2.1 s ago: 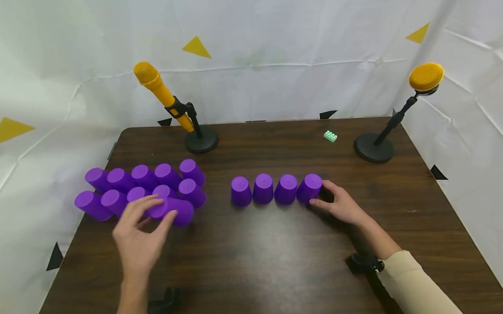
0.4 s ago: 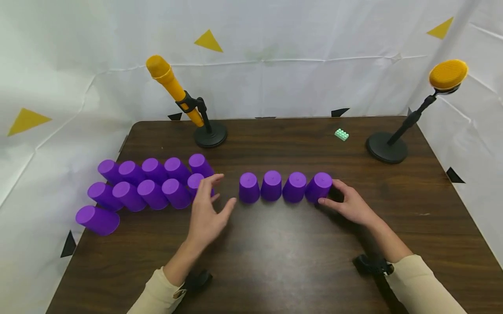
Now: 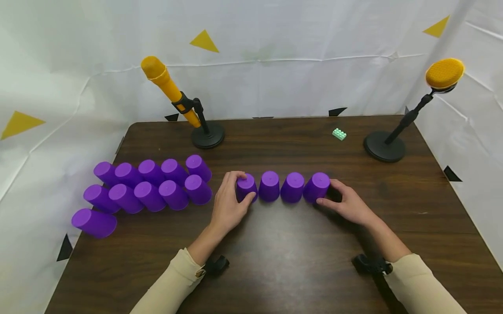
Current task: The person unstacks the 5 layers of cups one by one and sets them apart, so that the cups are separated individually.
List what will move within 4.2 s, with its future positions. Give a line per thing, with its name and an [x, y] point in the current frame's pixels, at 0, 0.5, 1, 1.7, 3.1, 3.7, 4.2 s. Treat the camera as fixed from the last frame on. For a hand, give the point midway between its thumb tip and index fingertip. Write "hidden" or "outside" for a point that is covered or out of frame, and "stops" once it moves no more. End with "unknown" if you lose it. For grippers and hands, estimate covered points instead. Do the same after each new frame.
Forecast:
purple plastic cup: [247, 188] [241, 193] [170, 220] [121, 222] [115, 222] stops
purple plastic cup: [269, 186] [269, 186] [269, 186] [269, 186] [269, 186] [270, 187] [212, 208]
left hand: [252, 184] [244, 190] [174, 215] [126, 216] [265, 190] [275, 184] [217, 204]

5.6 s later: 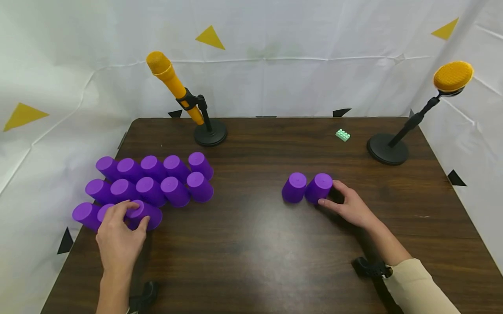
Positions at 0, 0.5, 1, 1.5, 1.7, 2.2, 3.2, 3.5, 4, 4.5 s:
purple plastic cup: [295, 188] [295, 188] [295, 188] [297, 187] [295, 187] [222, 202] [171, 216] stops
purple plastic cup: [318, 188] [318, 188] [318, 188] [318, 188] [318, 188] [318, 188] [318, 188] [314, 187] [257, 198] [212, 209]
left hand: [150, 210] [180, 194] [283, 192] [303, 184] [300, 186] [227, 200] [175, 214] stops
right hand: [320, 190] [320, 190] [320, 190] [320, 189] [320, 189] [321, 190] [321, 189] [316, 190] [261, 200] [219, 209]

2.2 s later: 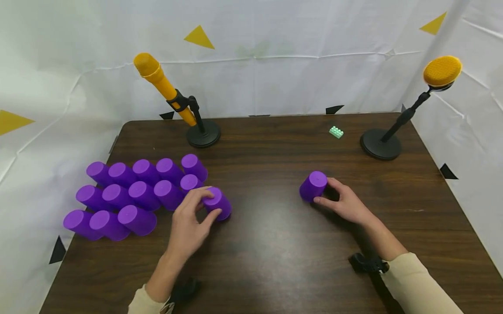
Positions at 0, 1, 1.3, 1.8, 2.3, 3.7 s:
purple plastic cup: [217, 203] [165, 219] stops
purple plastic cup: [314, 186] [314, 186] [309, 186] [251, 199] [207, 211] [193, 212]
left hand: [221, 202] [169, 218] stops
right hand: [315, 188] [315, 188] [311, 188] [256, 200] [214, 211] [202, 211]

